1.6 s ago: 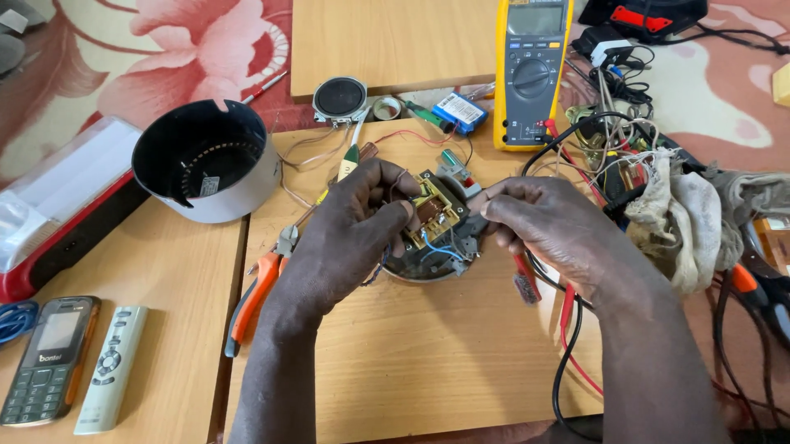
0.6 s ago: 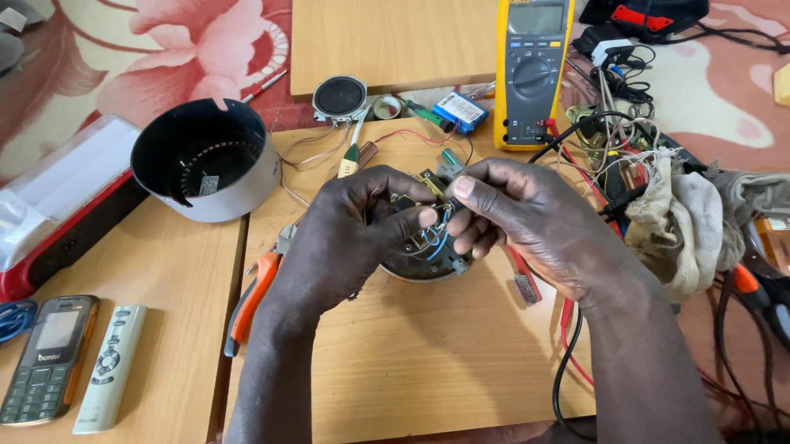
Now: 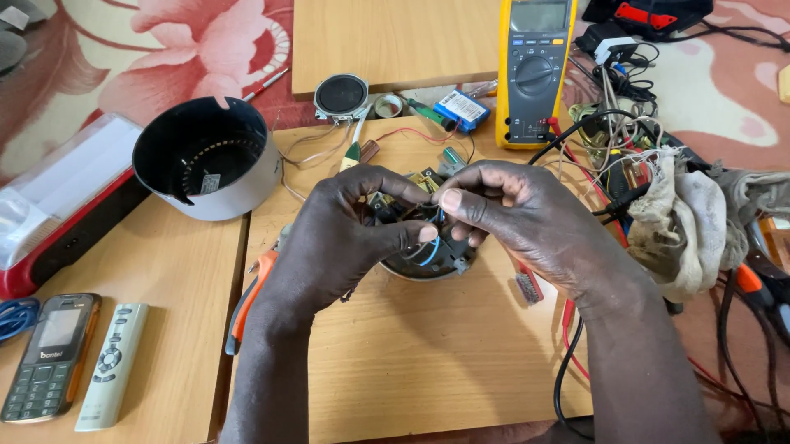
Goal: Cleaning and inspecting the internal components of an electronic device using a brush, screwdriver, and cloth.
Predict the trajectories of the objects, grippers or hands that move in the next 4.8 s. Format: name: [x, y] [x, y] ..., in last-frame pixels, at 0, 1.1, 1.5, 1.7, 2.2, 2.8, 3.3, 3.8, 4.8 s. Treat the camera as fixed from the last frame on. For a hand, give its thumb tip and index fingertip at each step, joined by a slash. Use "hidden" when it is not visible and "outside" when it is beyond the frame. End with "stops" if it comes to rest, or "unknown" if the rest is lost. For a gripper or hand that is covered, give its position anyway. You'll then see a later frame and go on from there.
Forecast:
left hand: [435, 230]/[425, 206] [415, 181]/[414, 199] [413, 176]/[413, 197] [414, 174]/[410, 201] [405, 170]/[402, 199] [404, 183]/[402, 191] [399, 183]/[401, 188] [402, 181]/[403, 194] [395, 178]/[398, 187]
right hand: [443, 200]/[433, 203] [439, 187]/[430, 207] [438, 183]/[434, 215] [435, 185]/[434, 216] [445, 190]/[425, 201] [437, 214]/[419, 204] [438, 214]/[420, 202] [437, 214]/[422, 203] [449, 202]/[424, 194]

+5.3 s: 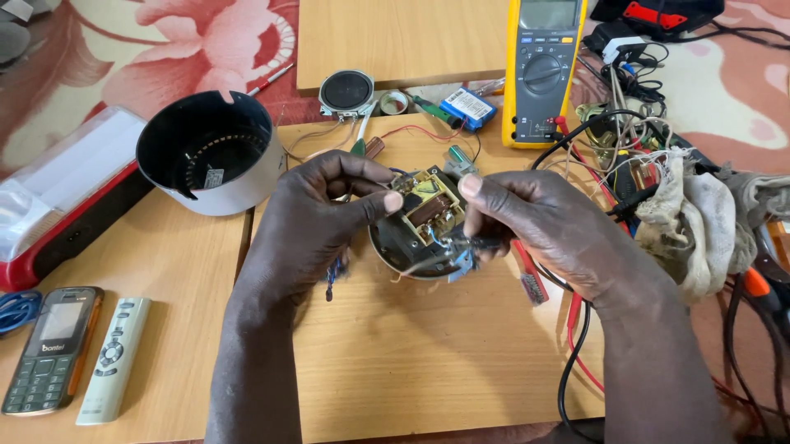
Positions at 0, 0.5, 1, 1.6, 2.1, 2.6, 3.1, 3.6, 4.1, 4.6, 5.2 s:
round device base with transformer and wires: [426, 222] [428, 222] [428, 223] [428, 222] [429, 219] [429, 213] [435, 213] [429, 202] [430, 201] [430, 203] [401, 193]
left hand: [400, 201]/[392, 180] [389, 182]/[382, 192] [396, 192]/[381, 199] [396, 195]/[384, 204] [422, 240]/[384, 201] [432, 263]/[399, 183] [415, 255]/[405, 176] [398, 211]/[381, 184] [385, 223]/[383, 196] [456, 234]/[400, 162] [391, 182]/[377, 148]
right hand: [465, 184]/[467, 238] [471, 227]/[468, 235] [481, 218]/[481, 224] [479, 183]/[486, 198] [471, 175]/[463, 171] [480, 154]/[469, 164] [480, 152]/[479, 164] [492, 179]/[492, 205] [493, 164]/[496, 183] [496, 183]/[496, 184] [485, 167]/[481, 174]

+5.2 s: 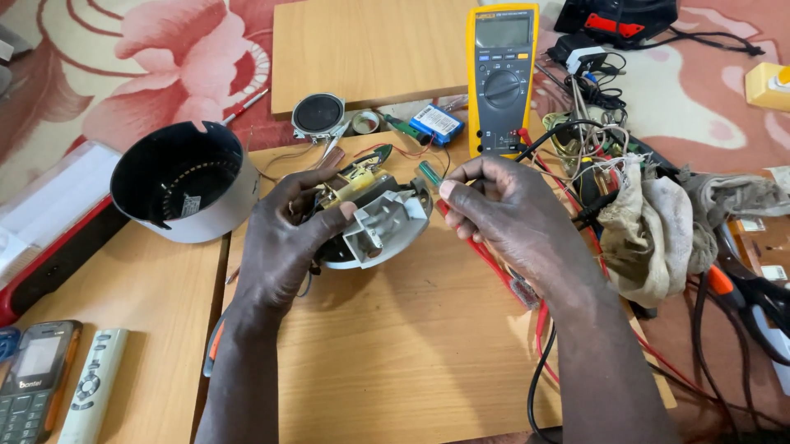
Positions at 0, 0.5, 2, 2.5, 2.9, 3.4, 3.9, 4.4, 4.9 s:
dirty whitish cloth rag: [654, 226] [654, 226] [663, 228] [745, 198] [624, 218] [615, 220] [610, 221] [628, 221] [615, 220]
left hand: [353, 207]/[343, 173] [362, 199]/[342, 163] [350, 195]/[346, 167] [349, 194]/[344, 164] [347, 193]/[343, 164] [352, 193]/[346, 167] [355, 190]/[347, 165] [358, 196]/[346, 166] [383, 202]/[363, 177]
right hand: [445, 187]/[444, 194] [499, 203]/[500, 199] [506, 211]/[525, 219] [635, 163]/[633, 157] [440, 201]/[440, 188] [409, 250]/[405, 212] [418, 241]/[400, 232] [448, 194]/[456, 184] [445, 218]/[434, 206]

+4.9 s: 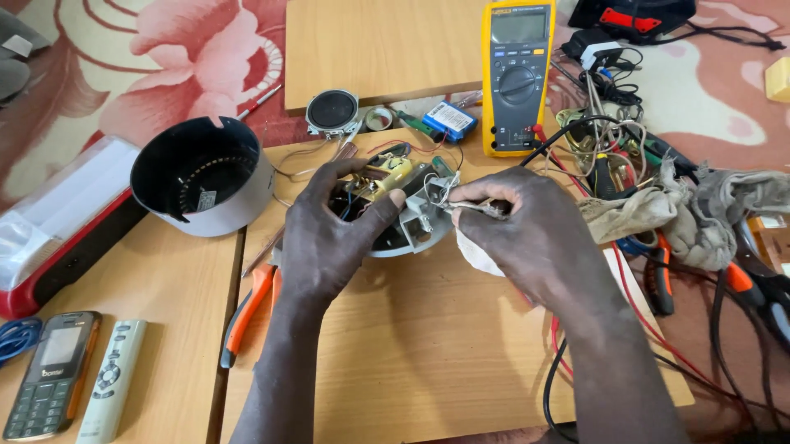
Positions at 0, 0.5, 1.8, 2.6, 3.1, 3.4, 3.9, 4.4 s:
round device base with transformer and wires: [395, 203] [400, 202] [408, 203] [402, 193] [406, 191] [407, 194] [403, 193] [394, 187]
dirty whitish cloth rag: [636, 213] [632, 215] [634, 216] [629, 223] [633, 221] [640, 218] [672, 212] [647, 219]
red toothbrush: [495, 250] [495, 250] [495, 250] [495, 250] [495, 250] [495, 250] [495, 250] [455, 235]
left hand: [399, 196]/[378, 171] [410, 200]/[381, 171] [424, 208]/[398, 181] [405, 187]/[368, 161] [407, 182]/[370, 160] [409, 189]/[379, 167] [404, 188]/[377, 168] [391, 170]/[357, 149]
right hand: [461, 212]/[449, 201] [450, 228]/[467, 219] [462, 221]/[467, 223] [426, 215]/[431, 209] [425, 233]/[433, 210] [429, 250]/[438, 230] [551, 181]/[594, 146] [454, 253]/[453, 231]

